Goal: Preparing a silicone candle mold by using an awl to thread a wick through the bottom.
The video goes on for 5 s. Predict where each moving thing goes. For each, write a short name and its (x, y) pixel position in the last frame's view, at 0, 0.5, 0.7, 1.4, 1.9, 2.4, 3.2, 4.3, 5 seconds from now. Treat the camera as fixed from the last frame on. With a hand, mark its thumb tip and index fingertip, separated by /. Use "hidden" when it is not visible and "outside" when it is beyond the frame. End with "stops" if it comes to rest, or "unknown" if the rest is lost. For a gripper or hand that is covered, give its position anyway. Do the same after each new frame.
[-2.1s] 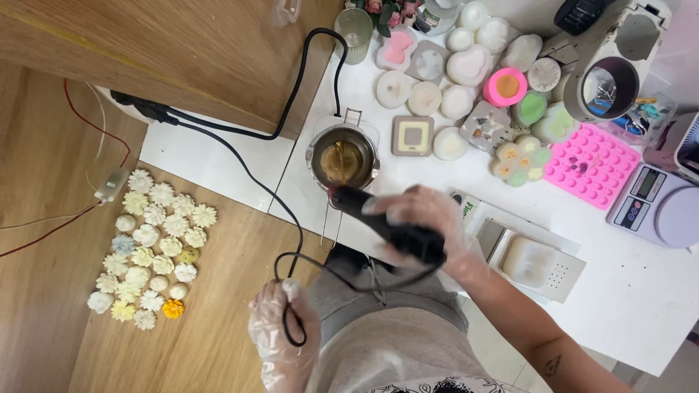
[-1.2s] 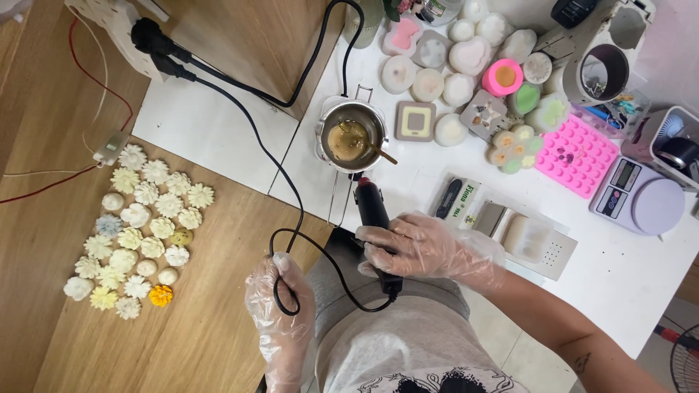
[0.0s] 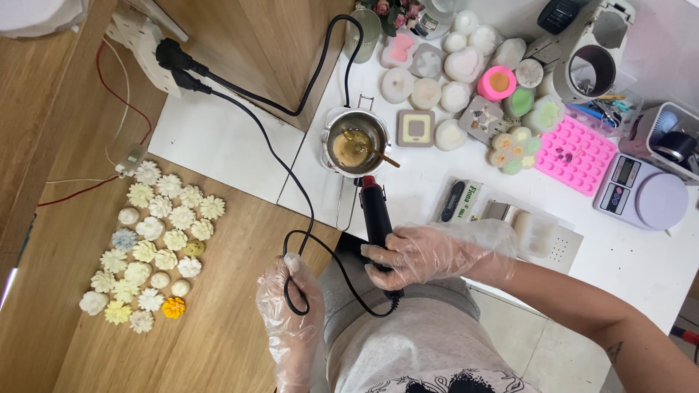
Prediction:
black heat gun with red tip: (380, 233) (378, 232) (374, 234) (361, 235) (358, 237) (361, 233) (362, 237) (335, 226) (336, 224)
left hand: (292, 258)/(301, 268) (292, 258)/(303, 267) (291, 254)/(300, 265) (286, 253)/(295, 271) (284, 254)/(292, 273) (291, 251)/(302, 271) (276, 249)/(292, 272) (252, 252)/(272, 275) (252, 255)/(268, 276)
right hand: (390, 265)/(373, 270) (388, 263)/(371, 270) (384, 266)/(367, 273) (368, 282)/(350, 284) (362, 284)/(347, 281) (362, 279)/(342, 282) (359, 280)/(346, 285) (330, 264)/(312, 271) (327, 259)/(309, 264)

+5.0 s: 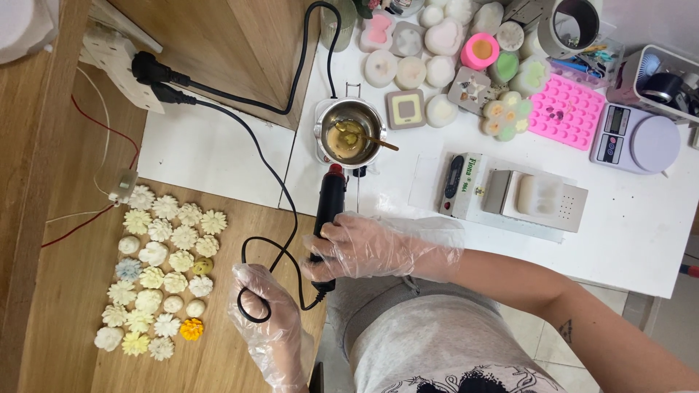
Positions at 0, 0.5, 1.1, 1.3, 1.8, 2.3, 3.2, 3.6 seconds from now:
black heat gun with red tip: (329, 223) (327, 224) (311, 213) (304, 210) (297, 203) (289, 200) (275, 165) (266, 160)
left hand: (247, 266)/(267, 285) (246, 269)/(267, 277) (218, 270)/(245, 292) (211, 275)/(234, 290) (175, 291)/(206, 297) (152, 308)/(194, 304) (151, 297)/(193, 301) (148, 299)/(162, 295)
right hand: (326, 259)/(308, 267) (325, 260)/(306, 267) (304, 244)/(288, 253) (299, 242)/(282, 250) (286, 235)/(261, 234) (273, 230)/(249, 227) (255, 187)/(226, 183) (237, 178)/(217, 175)

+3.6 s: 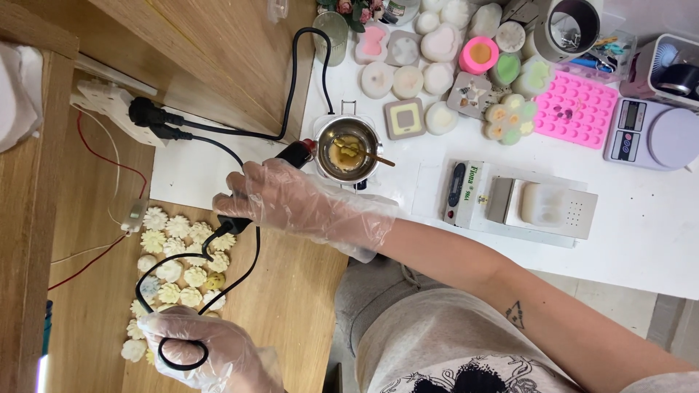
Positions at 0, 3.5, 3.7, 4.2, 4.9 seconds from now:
black heat gun with red tip: (268, 181) (262, 148) (259, 198) (322, 119) (317, 96)
right hand: (241, 201)/(220, 201) (272, 138)/(234, 131) (251, 223)/(229, 185) (303, 129)/(305, 86) (296, 86)/(307, 40)

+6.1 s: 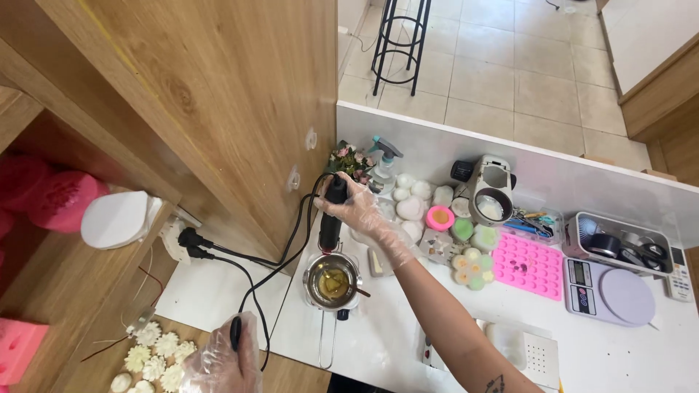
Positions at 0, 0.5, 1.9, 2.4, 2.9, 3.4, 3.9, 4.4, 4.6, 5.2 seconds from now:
black heat gun with red tip: (332, 213) (334, 214) (338, 215) (338, 218) (342, 225) (292, 347) (230, 319) (223, 297) (216, 295) (213, 292)
left hand: (239, 322)/(236, 319) (252, 310)/(249, 316) (261, 306)/(254, 316) (258, 306)/(254, 318) (251, 313)/(245, 325) (182, 377)/(182, 350) (201, 384)/(207, 348) (226, 378)/(229, 346) (231, 365)/(227, 341) unknown
right hand: (318, 203)/(333, 178) (321, 203)/(331, 183) (327, 203)/(333, 190) (328, 204)/(335, 194) (334, 210)/(352, 199) (304, 379)/(290, 362) (256, 363)/(239, 374) (240, 352)/(234, 346) (230, 342)/(221, 334) (204, 362)/(210, 364)

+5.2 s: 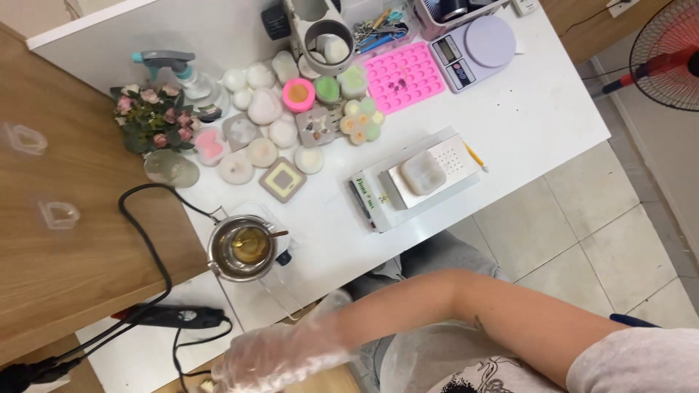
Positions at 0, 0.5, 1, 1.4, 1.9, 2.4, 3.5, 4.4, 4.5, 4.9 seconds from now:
translucent white square silicone mold: (423, 174) (423, 174) (432, 176) (475, 167) (567, 121) (513, 180) (552, 108) (499, 181) (488, 184) (465, 200)
right hand: (227, 379)/(235, 369) (496, 148)/(480, 141) (432, 187)/(422, 163) (470, 154)/(457, 144) (562, 92)/(542, 97) (516, 151)/(501, 161) (559, 60)/(547, 73) (495, 150)/(493, 157) (486, 154)/(484, 161) (461, 168)/(459, 173)

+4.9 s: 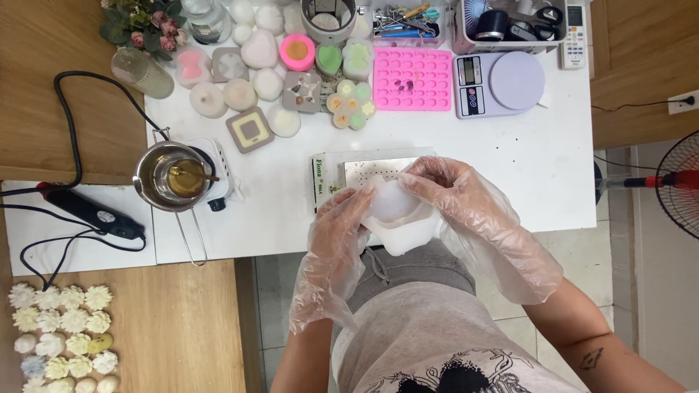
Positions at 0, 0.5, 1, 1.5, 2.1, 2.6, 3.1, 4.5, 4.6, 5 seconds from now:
translucent white square silicone mold: (400, 216) (400, 212) (386, 210) (395, 184) (385, 184) stops
left hand: (363, 199)/(361, 191) (368, 184)/(375, 177) (377, 172)/(384, 175) (392, 180)/(391, 171) (345, 199)/(339, 186) (320, 254)/(311, 245) (331, 246)/(321, 239) (339, 251)/(331, 240) (338, 256)/(331, 244) (341, 249)/(335, 235)
right hand: (407, 182)/(408, 187) (416, 171)/(414, 184) (399, 179)/(402, 174) (447, 172)/(451, 165) (516, 60)/(518, 57) (437, 51)/(439, 51) (442, 22)/(449, 22) (436, 38)/(441, 43) (441, 35)/(444, 38) (422, 56)/(426, 41)

